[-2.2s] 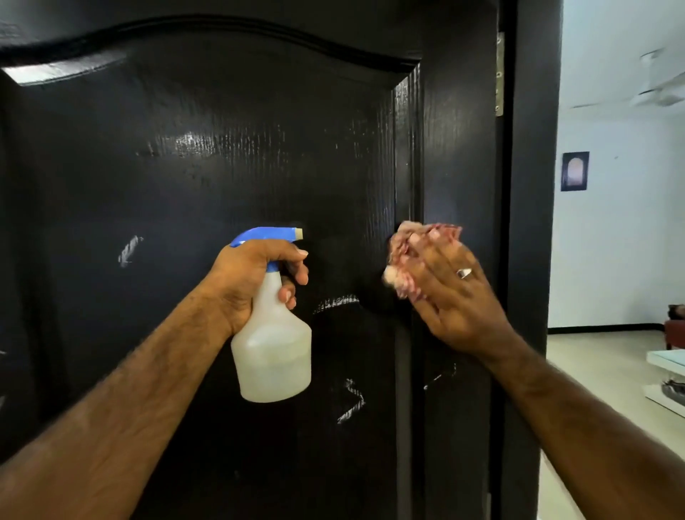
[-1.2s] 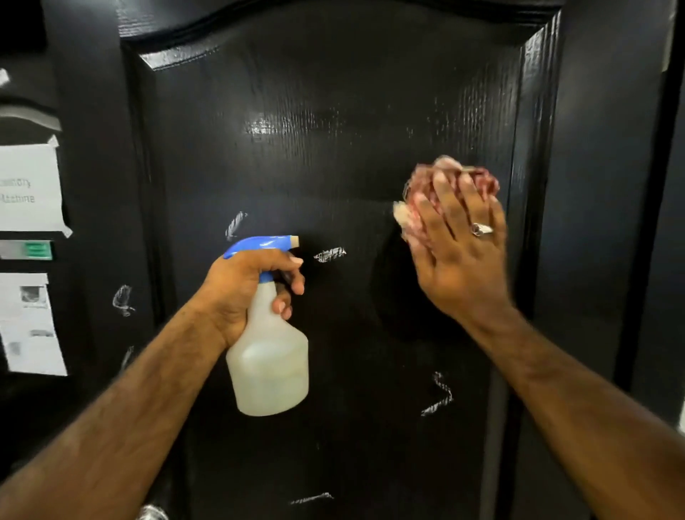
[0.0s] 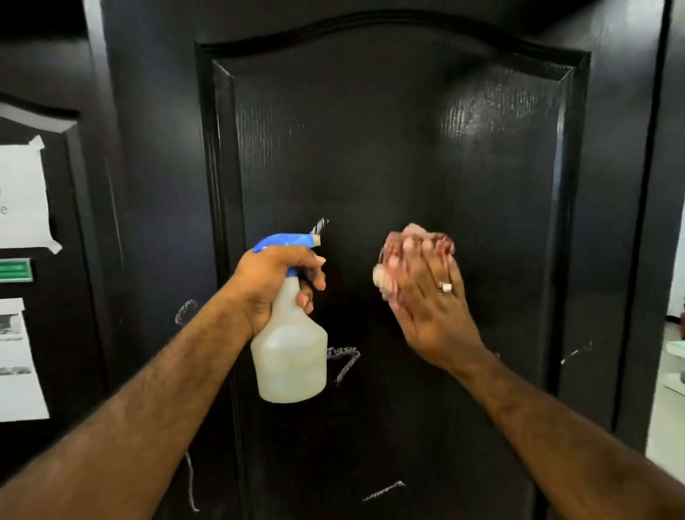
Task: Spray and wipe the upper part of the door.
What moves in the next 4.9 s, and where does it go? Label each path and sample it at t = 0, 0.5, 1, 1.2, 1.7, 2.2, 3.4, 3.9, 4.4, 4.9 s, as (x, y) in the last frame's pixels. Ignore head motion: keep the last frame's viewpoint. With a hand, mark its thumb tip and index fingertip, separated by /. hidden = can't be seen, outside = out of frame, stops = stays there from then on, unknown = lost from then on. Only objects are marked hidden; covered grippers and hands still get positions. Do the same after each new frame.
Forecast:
translucent spray bottle with blue nozzle: (289, 332) (267, 334) (197, 361) (144, 350) (87, 329) (51, 321) (40, 346) (132, 346) (277, 330) (477, 328)
red and white checkered cloth: (412, 255) (382, 253) (340, 226) (324, 169) (236, 177) (164, 194) (187, 206) (264, 235) (413, 248) (554, 247)
left hand: (321, 264)/(319, 267) (288, 262)/(284, 267) (224, 278)/(221, 281) (175, 266)/(166, 280) (117, 255)/(121, 258) (79, 253)/(81, 254) (73, 277)/(76, 273) (162, 279)/(169, 273) (303, 267)/(302, 268) (498, 273)/(499, 273)
right hand: (398, 293)/(401, 252) (385, 284)/(370, 251) (342, 257)/(328, 221) (294, 199)/(311, 152) (208, 207)/(220, 162) (142, 229)/(145, 185) (176, 237)/(179, 195) (259, 265)/(258, 231) (403, 275)/(407, 244) (549, 274)/(553, 243)

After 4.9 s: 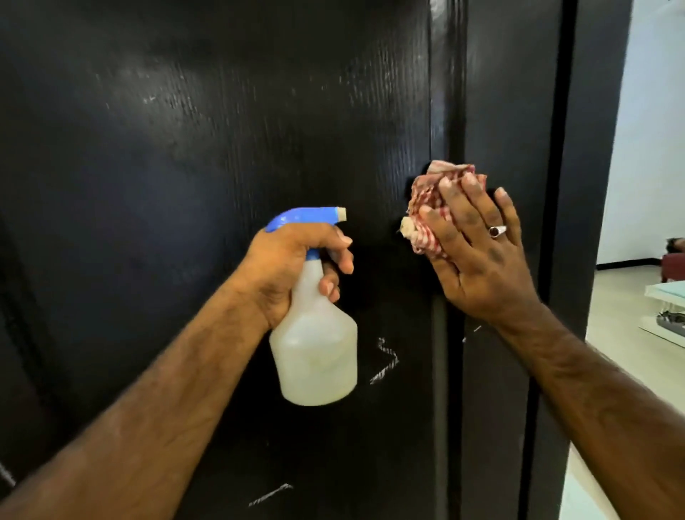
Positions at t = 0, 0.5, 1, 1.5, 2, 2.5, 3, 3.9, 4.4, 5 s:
translucent spray bottle with blue nozzle: (311, 322) (379, 318) (411, 420) (390, 431) (384, 399) (359, 411) (312, 465) (224, 477) (149, 492) outside
red and white checkered cloth: (440, 204) (469, 235) (498, 327) (488, 322) (489, 269) (519, 265) (424, 274) (368, 260) (288, 283) (163, 344)
left hand: (345, 246)/(341, 247) (411, 244)/(411, 246) (440, 350)/(438, 356) (419, 357)/(412, 368) (411, 325)/(408, 335) (384, 336)/(382, 345) (339, 384)/(335, 396) (251, 389)/(243, 393) (178, 401)/(167, 408) (55, 429)/(54, 432)
right hand: (437, 239)/(437, 199) (455, 275)/(456, 232) (489, 358)/(482, 320) (478, 355)/(470, 318) (470, 304)/(475, 261) (493, 301)/(512, 259) (407, 306)/(416, 265) (349, 299)/(350, 254) (272, 325)/(265, 278) (168, 386)/(133, 350)

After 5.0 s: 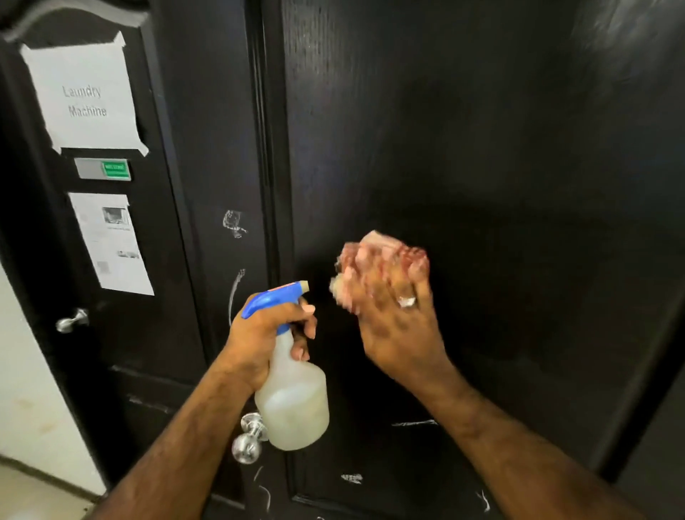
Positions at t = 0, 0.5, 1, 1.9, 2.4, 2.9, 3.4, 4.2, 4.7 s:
translucent spray bottle with blue nozzle: (289, 376) (238, 352) (170, 344) (112, 343) (124, 350) (136, 360) (152, 365) (224, 382) (307, 401)
red and white checkered cloth: (377, 268) (336, 273) (280, 270) (204, 243) (212, 240) (216, 247) (227, 249) (347, 298) (424, 323)
left hand: (314, 312)/(308, 314) (265, 295)/(261, 300) (199, 283)/(194, 286) (140, 284)/(138, 290) (153, 293)/(147, 300) (165, 303)/(158, 308) (179, 310)/(177, 312) (250, 326)/(248, 328) (331, 348)/(324, 346)
right hand: (371, 305)/(358, 267) (341, 308)/(320, 271) (288, 302)/(261, 270) (206, 277)/(180, 241) (211, 276)/(191, 239) (218, 281)/(195, 244) (226, 282)/(206, 246) (344, 329)/(336, 292) (423, 356)/(414, 320)

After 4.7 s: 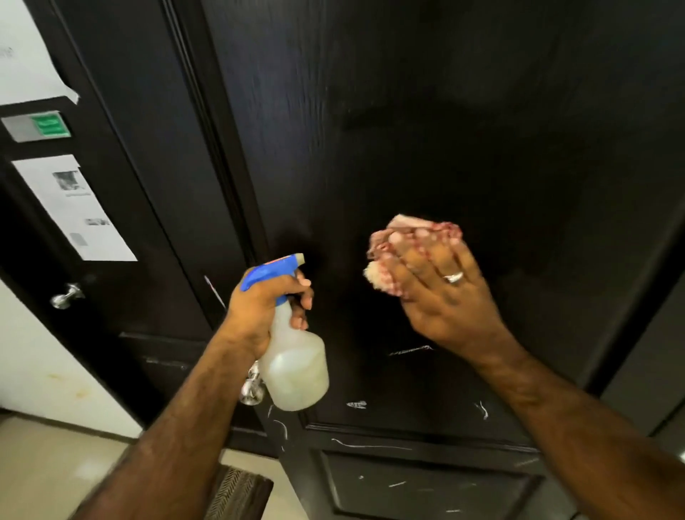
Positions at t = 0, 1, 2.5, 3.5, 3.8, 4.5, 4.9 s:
translucent spray bottle with blue nozzle: (291, 343) (418, 336) (582, 405) (545, 413) (557, 408) (555, 423) (512, 416)
red and white checkered cloth: (409, 249) (505, 225) outside (656, 352) outside (637, 348) (594, 340)
left hand: (310, 287)/(303, 287) (433, 269)/(430, 271) (611, 347)/(605, 356) (565, 358)/(568, 367) (581, 356)/(580, 364) (577, 375)/(572, 385) (525, 365)/(519, 370)
right hand: (411, 284)/(397, 247) (496, 263)/(490, 222) (657, 350)/outside (632, 372)/(634, 337) (673, 314)/outside (610, 372)/(619, 333) (590, 365)/(575, 333)

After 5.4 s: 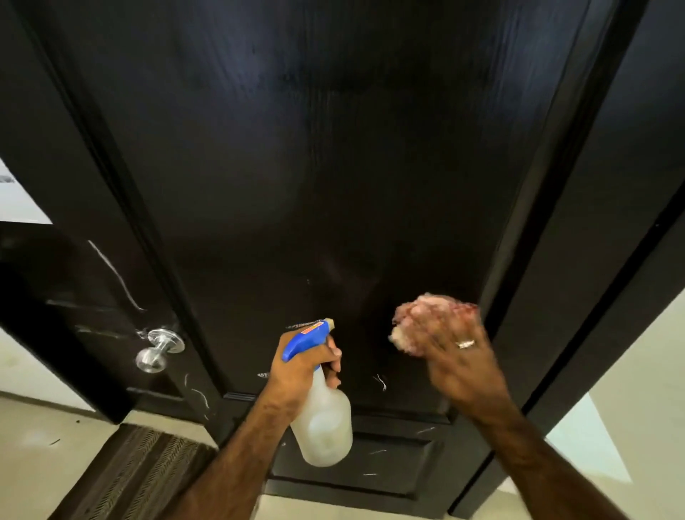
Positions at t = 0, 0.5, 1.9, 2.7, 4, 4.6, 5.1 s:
translucent spray bottle with blue nozzle: (320, 400) (288, 387) (191, 356) (159, 363) (71, 336) (34, 327) (27, 325)
red and white checkered cloth: (430, 321) (408, 311) (287, 321) (286, 288) (175, 281) (147, 295) (137, 277)
left hand: (334, 351)/(336, 355) (301, 340)/(302, 345) (212, 322)/(211, 326) (181, 323)/(177, 331) (94, 299)/(95, 307) (55, 289)/(63, 297) (49, 287)/(52, 296)
right hand: (435, 345)/(415, 312) (411, 337)/(387, 304) (285, 333)/(286, 315) (274, 292)/(289, 278) (172, 296)/(170, 272) (150, 314)/(143, 284) (139, 291)/(134, 269)

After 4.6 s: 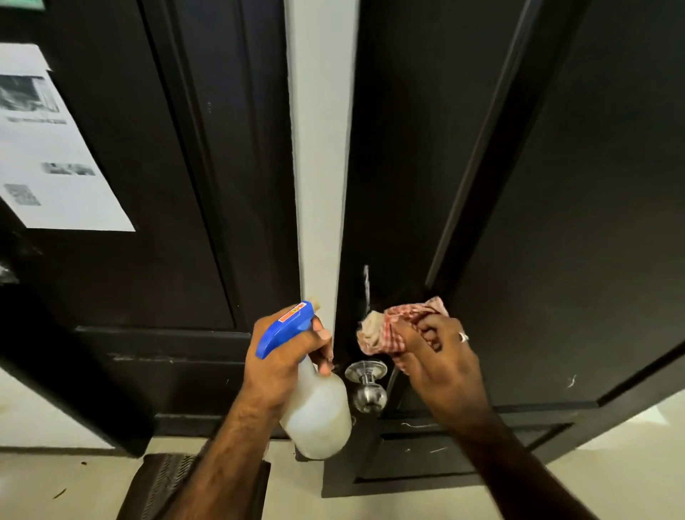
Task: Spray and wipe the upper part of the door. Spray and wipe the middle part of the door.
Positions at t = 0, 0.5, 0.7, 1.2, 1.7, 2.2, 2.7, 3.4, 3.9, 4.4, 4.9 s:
translucent spray bottle with blue nozzle: (311, 388) (295, 386) (293, 392) (277, 390) (282, 399) (291, 393) (312, 375) (323, 399) (456, 402) (639, 402) (639, 381)
red and white checkered cloth: (398, 325) (403, 306) (411, 247) (371, 270) (362, 282) (415, 280) (430, 211) (428, 304) (503, 317) outside outside
left hand: (326, 333)/(321, 341) (307, 331)/(305, 341) (308, 337)/(304, 351) (293, 337)/(288, 345) (303, 349)/(296, 358) (307, 341)/(305, 349) (331, 317)/(327, 324) (339, 341)/(335, 349) (464, 351)/(460, 357) (667, 359)/(630, 361) (664, 346)/(641, 349)
right hand: (398, 346)/(401, 312) (406, 322)/(401, 296) (416, 268)/(417, 230) (369, 295)/(366, 259) (369, 308)/(357, 276) (417, 303)/(420, 274) (437, 248)/(447, 208) (448, 327)/(438, 304) (517, 329)/(510, 308) outside outside

